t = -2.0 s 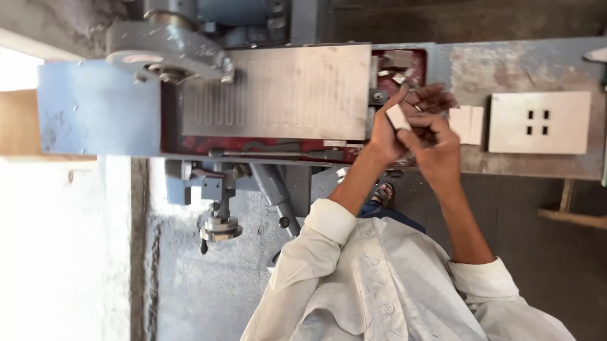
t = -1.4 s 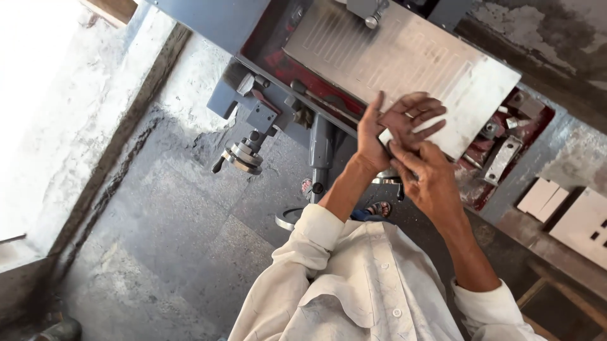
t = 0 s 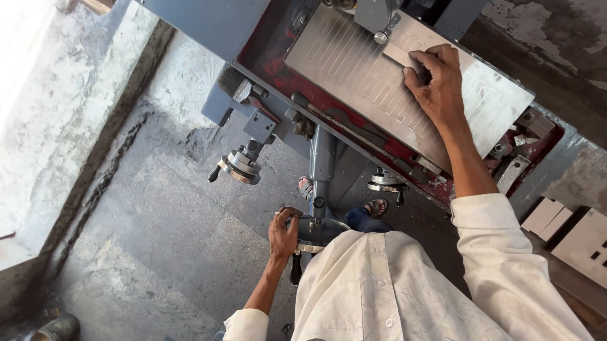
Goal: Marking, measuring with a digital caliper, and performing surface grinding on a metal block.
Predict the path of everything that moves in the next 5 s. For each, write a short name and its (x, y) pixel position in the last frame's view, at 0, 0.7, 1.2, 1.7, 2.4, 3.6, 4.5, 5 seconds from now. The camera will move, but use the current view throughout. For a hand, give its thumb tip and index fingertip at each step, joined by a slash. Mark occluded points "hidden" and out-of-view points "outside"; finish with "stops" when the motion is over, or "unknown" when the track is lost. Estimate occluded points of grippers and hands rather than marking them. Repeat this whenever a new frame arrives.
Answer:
large chrome-rimmed handwheel: (318, 234) (318, 240) (304, 240) (311, 232) (295, 215) (294, 214) (292, 214) (300, 216)
small chrome handwheel with black handle: (387, 183) (387, 183) (387, 183) (387, 183) (366, 159) (365, 159) (364, 163) (375, 172)
long dark metal lever: (356, 135) (356, 135) (357, 146) (476, 214) (406, 192) stops
left hand: (294, 217)/(299, 214) (293, 220)/(298, 216) (320, 240)/(319, 235) (331, 250)/(332, 231) (303, 205)/(298, 204) (304, 208)/(299, 208) (304, 212)/(300, 213) outside
right hand: (405, 70)/(411, 57) (404, 78)/(411, 63) (268, 110)/(278, 84) (537, 256)/(536, 249) (355, 166)/(388, 152) (347, 166)/(389, 153) (351, 173)/(386, 156) (367, 179)/(387, 158)

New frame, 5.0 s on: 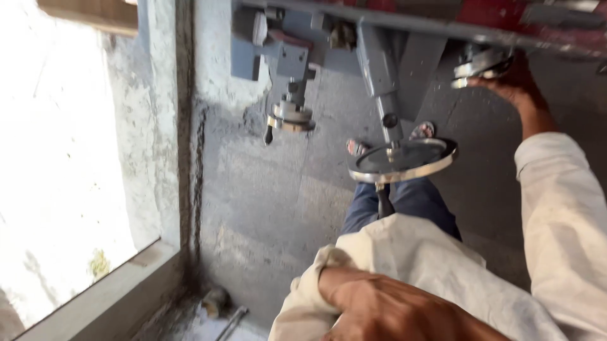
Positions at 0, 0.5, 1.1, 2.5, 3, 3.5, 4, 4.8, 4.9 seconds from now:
large chrome-rimmed handwheel: (402, 159) (402, 159) (393, 159) (391, 157) (404, 147) (446, 151) (469, 155) (473, 152) (478, 152)
small chrome handwheel with dial collar: (291, 119) (291, 119) (291, 119) (291, 119) (291, 119) (293, 119) (318, 134) (317, 135) (321, 131)
small chrome handwheel with black handle: (482, 67) (474, 69) (461, 65) (459, 61) (570, 52) stops
right hand: (466, 86)/(485, 47) (456, 87)/(485, 40) (435, 85)/(491, 45) (456, 80)/(485, 45) (365, 182)/(366, 194) (471, 160)/(474, 167) (475, 177)/(471, 181) (484, 158)/(489, 158) (434, 159)/(440, 153)

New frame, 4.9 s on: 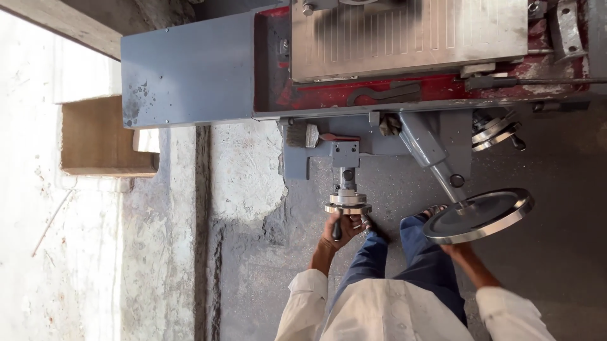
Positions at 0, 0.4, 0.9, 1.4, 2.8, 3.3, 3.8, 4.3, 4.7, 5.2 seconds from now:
large chrome-rimmed handwheel: (478, 215) (471, 211) (472, 206) (471, 205) (469, 195) (470, 198) (473, 201) (468, 199) (471, 195) (470, 201)
left hand: (340, 210)/(359, 207) (373, 209)/(370, 206) (336, 203)/(324, 201) (335, 203)/(337, 209) (350, 206)/(350, 197) (367, 206)/(358, 200) (364, 201)/(355, 191) (314, 194)/(323, 196) (323, 188)/(332, 191) (332, 203)/(328, 192)
right hand: (443, 229)/(446, 222) (469, 208)/(480, 196) (427, 218)/(429, 215) (477, 206)/(484, 206) (501, 191)/(510, 196) (430, 222)/(435, 228) (434, 234)/(429, 239) (496, 196)/(505, 201) (427, 228)/(435, 236) (486, 213)/(490, 214)

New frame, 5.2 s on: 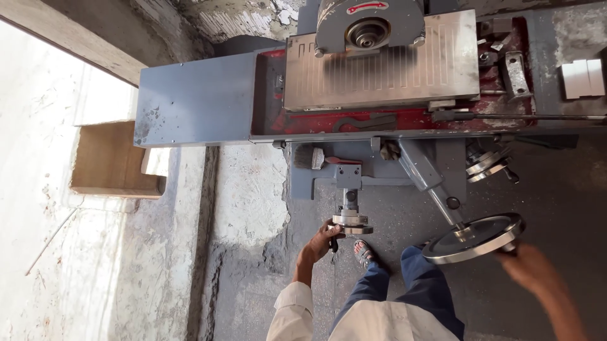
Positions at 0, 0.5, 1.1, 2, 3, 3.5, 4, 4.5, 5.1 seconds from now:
large chrome-rimmed handwheel: (473, 238) (474, 237) (473, 235) (472, 234) (471, 230) (475, 232) (485, 233) stops
left hand: (339, 228)/(335, 219) (342, 226)/(325, 225) (361, 224)/(357, 233) (368, 232)/(368, 229) (370, 232)/(362, 222) (352, 225)/(337, 222) (342, 210)/(357, 217) (340, 223)/(340, 215) (360, 223)/(331, 212)
right hand: (490, 251)/(494, 252) (439, 267)/(446, 277) (429, 266)/(435, 271) (429, 263)/(440, 276) (505, 231)/(508, 236) (425, 260)/(435, 271) (445, 249)/(453, 257) (510, 229)/(515, 233) (432, 258)/(442, 272)

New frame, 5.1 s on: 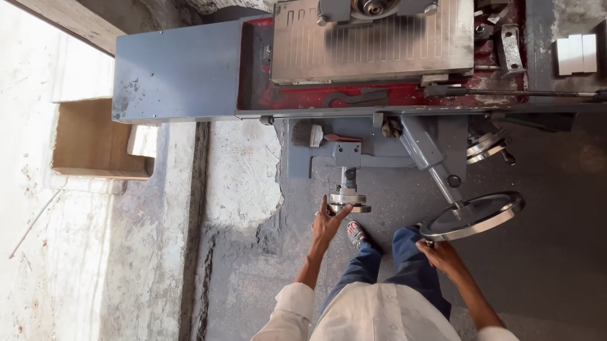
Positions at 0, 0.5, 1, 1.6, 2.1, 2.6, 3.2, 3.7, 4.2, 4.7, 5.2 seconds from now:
left hand: (352, 210)/(323, 199) (336, 203)/(346, 214) (342, 214)/(350, 218) (372, 219)/(364, 211) (373, 220)/(374, 210) (361, 219)/(354, 211) (338, 212)/(323, 202) (324, 199)/(334, 206) (311, 209)/(320, 209) (340, 206)/(358, 218) (340, 216)/(354, 211)
right hand: (423, 243)/(432, 257) (438, 230)/(443, 230) (484, 210)/(488, 204) (419, 242)/(427, 252) (452, 227)/(459, 225) (492, 219)/(498, 220) (420, 247)/(424, 251) (429, 233)/(434, 232) (492, 210)/(500, 212) (427, 240)/(422, 249) (450, 230)/(456, 229)

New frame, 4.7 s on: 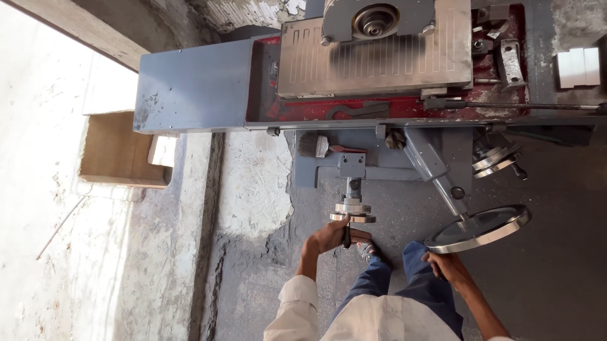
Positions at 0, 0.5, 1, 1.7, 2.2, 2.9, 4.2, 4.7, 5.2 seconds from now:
left hand: (345, 216)/(363, 229) (345, 226)/(359, 221) (365, 232)/(378, 227) (368, 234)/(362, 225) (352, 224)/(339, 223) (334, 212)/(348, 219) (364, 232)/(363, 224) (364, 229)/(358, 221) (340, 228)/(334, 224)
right hand: (433, 253)/(428, 262) (458, 244)/(464, 243) (493, 231)/(492, 230) (458, 263)/(461, 268) (432, 262)/(440, 264) (427, 261)/(435, 272) (499, 244)/(505, 246) (439, 266)/(451, 280) (439, 263)/(446, 262)

